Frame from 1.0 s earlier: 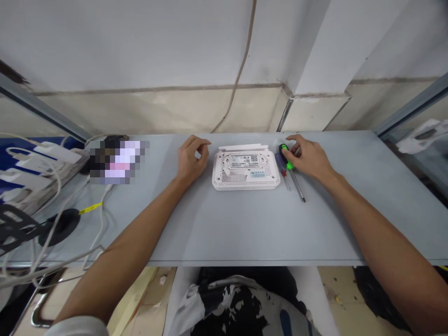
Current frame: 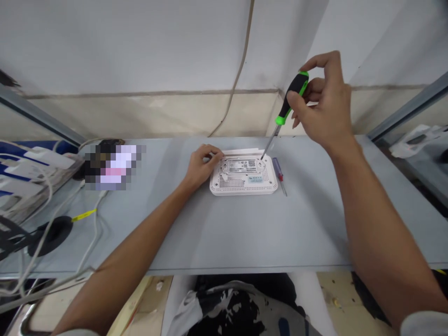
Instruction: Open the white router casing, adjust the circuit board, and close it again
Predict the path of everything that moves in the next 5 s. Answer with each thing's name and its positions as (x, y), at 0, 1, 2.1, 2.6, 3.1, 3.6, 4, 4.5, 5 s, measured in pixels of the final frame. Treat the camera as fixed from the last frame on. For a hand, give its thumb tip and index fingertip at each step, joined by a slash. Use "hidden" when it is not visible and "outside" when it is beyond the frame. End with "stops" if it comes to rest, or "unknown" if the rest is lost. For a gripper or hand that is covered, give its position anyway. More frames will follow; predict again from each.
green and black screwdriver: (282, 118) (271, 137) (271, 140) (271, 139) (269, 140) (274, 138) (273, 138) (278, 139) (277, 136)
right hand: (291, 98)/(302, 72) (264, 124)/(271, 109) (275, 124)/(274, 109) (270, 124)/(266, 106) (270, 123)/(277, 108) (278, 124)/(279, 109) (274, 120)/(277, 111) (270, 120)/(274, 115) (271, 117)/(267, 103)

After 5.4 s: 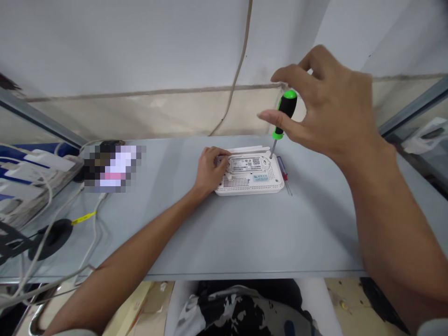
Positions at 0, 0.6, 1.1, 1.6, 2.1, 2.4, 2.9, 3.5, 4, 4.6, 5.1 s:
green and black screwdriver: (279, 129) (278, 129) (284, 132) (281, 128) (278, 129) (285, 132) (271, 124) (278, 130) (281, 131) (287, 117) (257, 131)
left hand: (224, 158)/(231, 158) (224, 158)/(231, 158) (224, 159)/(231, 158) (224, 159)/(231, 158) (223, 159)/(231, 158) (223, 159)/(231, 158) (223, 158)/(230, 158) (232, 159)/(234, 157) (233, 160)/(235, 158) (243, 168)/(244, 160) (227, 153)/(228, 156)
right hand: (265, 114)/(270, 89) (261, 115)/(267, 88) (276, 113)/(269, 74) (289, 116)/(264, 74) (297, 113)/(269, 67) (265, 116)/(269, 68) (285, 113)/(260, 97) (268, 110)/(263, 106) (268, 116)/(271, 98) (311, 86)/(300, 72) (265, 105)/(268, 95)

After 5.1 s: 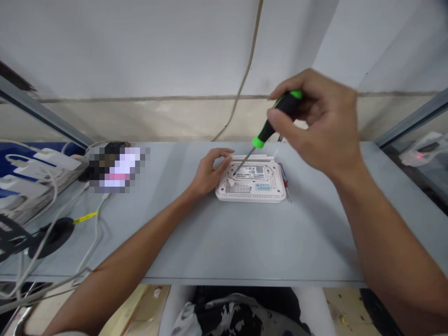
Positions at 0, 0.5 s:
green and black screwdriver: (261, 139) (237, 160)
right hand: (270, 116)/(273, 107) (242, 141)/(237, 139)

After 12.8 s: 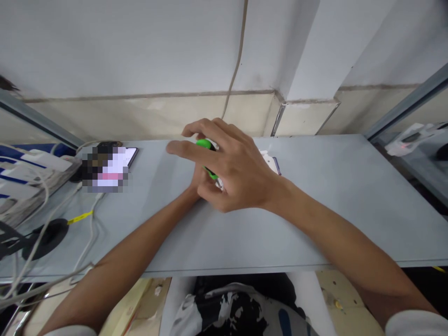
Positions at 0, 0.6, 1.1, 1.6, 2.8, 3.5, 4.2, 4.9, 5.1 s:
green and black screwdriver: (211, 170) (212, 160) (228, 132) (255, 113) (291, 173) (285, 161) stops
small metal screw: hidden hidden (224, 169) (233, 157) hidden hidden (249, 173) stops
right hand: (203, 165)/(164, 152) (215, 151)/(173, 130) (237, 120)/(216, 83) (261, 97)/(266, 67) (283, 157)/(279, 149) (246, 181)/(248, 175) (249, 175)/(252, 175) stops

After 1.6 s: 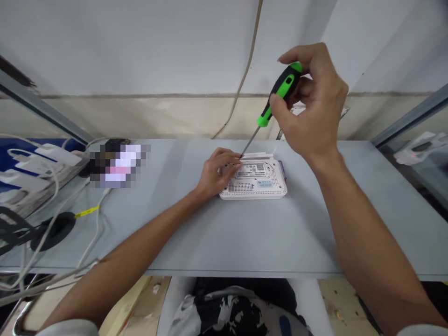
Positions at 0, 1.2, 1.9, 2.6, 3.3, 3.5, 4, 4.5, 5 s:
green and black screwdriver: (266, 117) (296, 177) (294, 165) stops
small metal screw: (240, 159) hidden hidden (255, 176) (254, 174) (253, 176) (256, 172) (281, 147) (279, 154)
left hand: (241, 164)/(243, 166) (239, 164)/(240, 164) (253, 181)/(256, 182) (251, 179)/(258, 181) (252, 175)/(255, 177) (252, 175)/(254, 179) (253, 172)/(254, 175) (230, 157)/(232, 161) (229, 157)/(232, 163)
right hand: (272, 101)/(279, 72) (289, 161)/(284, 153) (252, 183)/(254, 177) (255, 177)/(258, 177) (257, 178)/(257, 175) (256, 177)/(256, 176) (260, 174)/(258, 175) (286, 144)/(285, 147) (283, 154)/(280, 155)

